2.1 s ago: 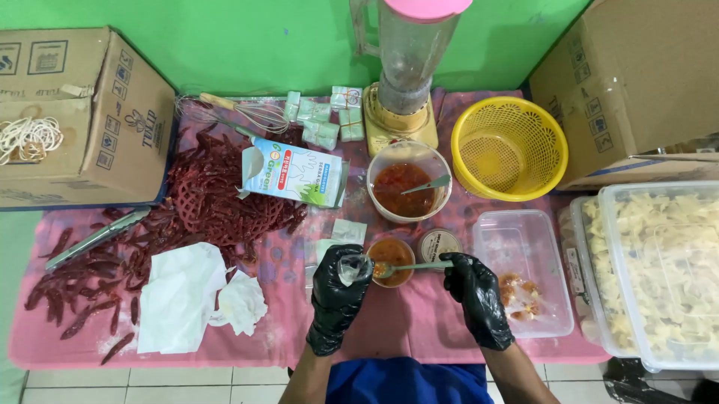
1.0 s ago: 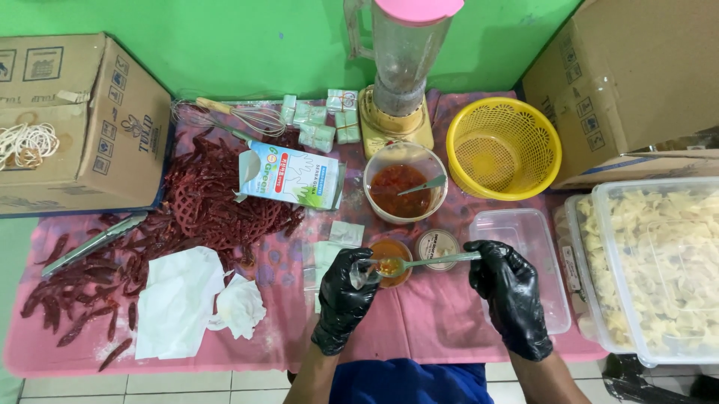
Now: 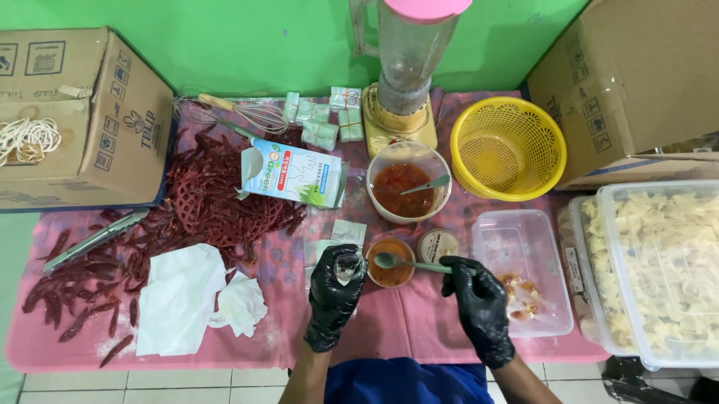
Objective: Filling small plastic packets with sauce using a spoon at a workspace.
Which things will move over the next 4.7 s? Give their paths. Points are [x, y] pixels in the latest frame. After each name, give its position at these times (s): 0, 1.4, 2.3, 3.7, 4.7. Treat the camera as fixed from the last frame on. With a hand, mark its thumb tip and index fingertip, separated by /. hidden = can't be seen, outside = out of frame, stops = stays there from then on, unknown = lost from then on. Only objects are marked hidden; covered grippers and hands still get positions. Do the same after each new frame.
small green spoon: [415, 265] [431, 264] [404, 292] [410, 266] [435, 260]
small clear plastic packet: [348, 268] [354, 271] [368, 273] [345, 265] [360, 271]
left hand: [360, 260]/[354, 251] [368, 263]/[362, 256] [377, 269]/[373, 251] [355, 261]/[350, 249] [370, 260]/[367, 252]
right hand: [458, 267]/[443, 260] [487, 262]/[463, 257] [440, 312]/[424, 303] [455, 260]/[441, 255] [496, 255]/[471, 252]

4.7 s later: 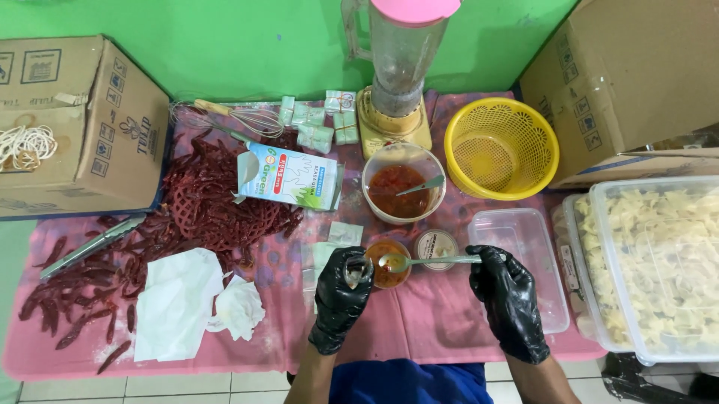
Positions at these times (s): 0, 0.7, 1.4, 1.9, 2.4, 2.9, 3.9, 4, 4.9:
small green spoon: [430, 260] [400, 280] [398, 267] hidden hidden hidden hidden [408, 266] [408, 266]
small clear plastic packet: [356, 273] [363, 270] [357, 273] [377, 278] [387, 278] [392, 273] [395, 267] stops
left hand: [366, 262]/[363, 253] [372, 267]/[368, 252] [369, 264]/[362, 255] [390, 272]/[376, 261] [388, 278]/[391, 271] [373, 271]/[377, 266] [386, 274]/[383, 279] [383, 275]/[384, 277] [398, 277]/[391, 272]
right hand: [489, 253]/[466, 252] [455, 294]/[435, 293] [422, 265]/[413, 256] [377, 294]/[384, 251] [403, 267]/[392, 259] [389, 276]/[386, 248] [407, 258]/[402, 247] [415, 253]/[414, 232] [423, 255]/[423, 236]

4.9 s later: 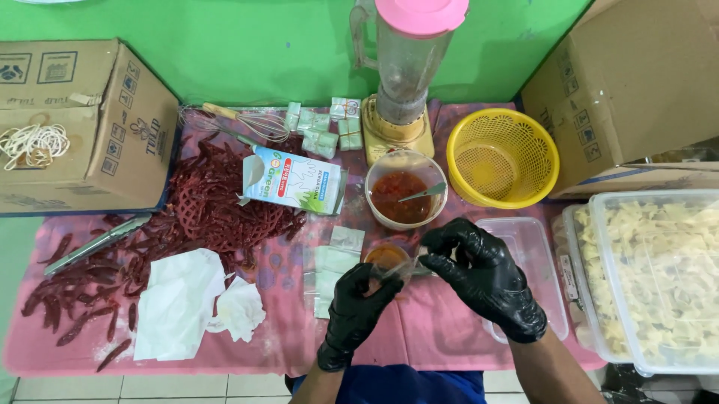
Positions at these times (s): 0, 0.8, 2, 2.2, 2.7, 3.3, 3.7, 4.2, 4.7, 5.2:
small clear plastic packet: [400, 270] [387, 268] [401, 276] [401, 275] [404, 277] [402, 279] [401, 281] [392, 284] [397, 283] [398, 275]
left hand: [399, 281]/[392, 277] [393, 280]/[379, 256] [398, 280]/[407, 278] [397, 282]/[404, 276] [395, 291]/[404, 293] [397, 290]/[395, 275] [396, 308]/[392, 284] [393, 289]/[397, 271] [393, 300]/[401, 298] [384, 299]/[396, 308]
right hand: [425, 260]/[426, 242] [406, 261]/[405, 254] [404, 263]/[409, 262] [406, 258]/[409, 259] [412, 259]/[412, 254] [401, 268]/[401, 269] [411, 260]/[411, 257] [396, 271]/[403, 272] [399, 267]/[410, 275] [408, 267]/[410, 255]

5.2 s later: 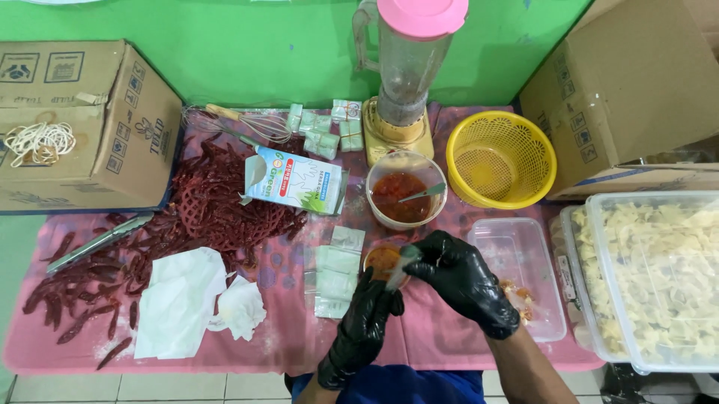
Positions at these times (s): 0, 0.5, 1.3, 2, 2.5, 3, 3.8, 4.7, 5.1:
small clear plastic packet: [399, 273] [399, 297] [396, 279] [393, 265] [399, 297] [400, 294] [400, 297] [419, 284] [426, 298]
left hand: [385, 296]/[396, 305] [388, 297]/[397, 297] [395, 337]/[398, 342] [372, 280]/[384, 301] [389, 290]/[394, 299] [388, 295]/[393, 302] [395, 280]/[401, 285] [411, 294]/[410, 293] [420, 296]/[419, 291]
right hand: [408, 265]/[410, 254] [423, 281]/[399, 288] [412, 324]/[402, 320] [445, 311]/[435, 298] [427, 294]/[400, 294] [419, 287]/[407, 280] [429, 318]/[411, 314] [437, 273]/[432, 266] [427, 262]/[416, 264]

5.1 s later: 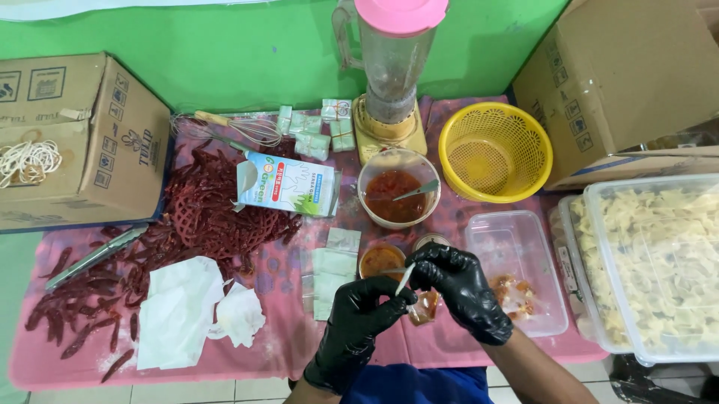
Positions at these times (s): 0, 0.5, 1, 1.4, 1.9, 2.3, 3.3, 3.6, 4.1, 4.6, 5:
small clear plastic packet: [418, 300] [388, 267] [388, 266] [390, 265] [374, 274] [383, 280] [395, 282] [395, 280] [396, 288] [396, 294] [395, 297]
left hand: [412, 298]/[411, 293] [386, 267]/[382, 266] [389, 263]/[379, 266] [386, 265]/[384, 272] [382, 263]/[378, 264] [392, 269]/[386, 268] [397, 278]/[389, 285] [391, 284]/[384, 282] [390, 286]/[388, 282] [395, 294]/[389, 292] [395, 293]/[377, 272]
right hand: [417, 263]/[408, 265] [392, 273]/[389, 291] [395, 278]/[396, 295] [393, 274]/[391, 288] [383, 287]/[380, 276] [400, 287]/[405, 279] [402, 273]/[404, 281] [418, 276]/[407, 265] [415, 282]/[406, 265] [399, 288]/[396, 286] [396, 290]/[393, 290]

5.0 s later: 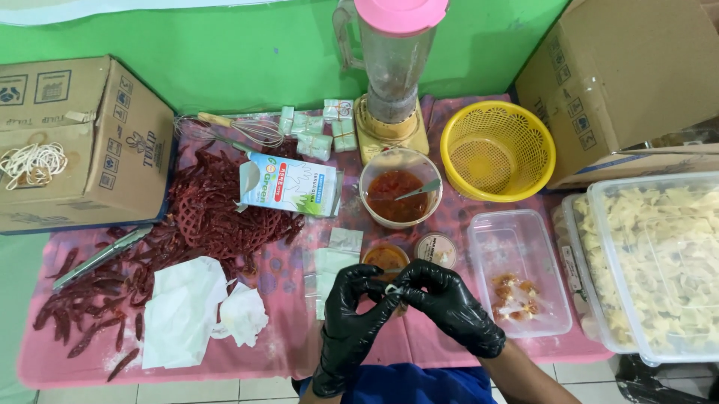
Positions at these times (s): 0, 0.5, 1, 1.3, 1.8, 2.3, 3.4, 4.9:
small clear plastic packet: [397, 296] [395, 297] [389, 293] [390, 295] [394, 293] [390, 289] [400, 292] [391, 271]
left hand: [396, 292]/[379, 271] [392, 290]/[389, 291] [385, 292]/[382, 287] [396, 344]/[394, 341] [391, 333]/[386, 333] [402, 293]/[392, 273] [405, 294]/[409, 291] [392, 286]/[394, 274]
right hand: [398, 289]/[395, 289] [397, 285]/[397, 290] [397, 293]/[401, 293] [403, 296]/[400, 292] [400, 283]/[397, 277] [406, 283]/[401, 278] [417, 272]/[408, 273] [397, 286]/[397, 275]

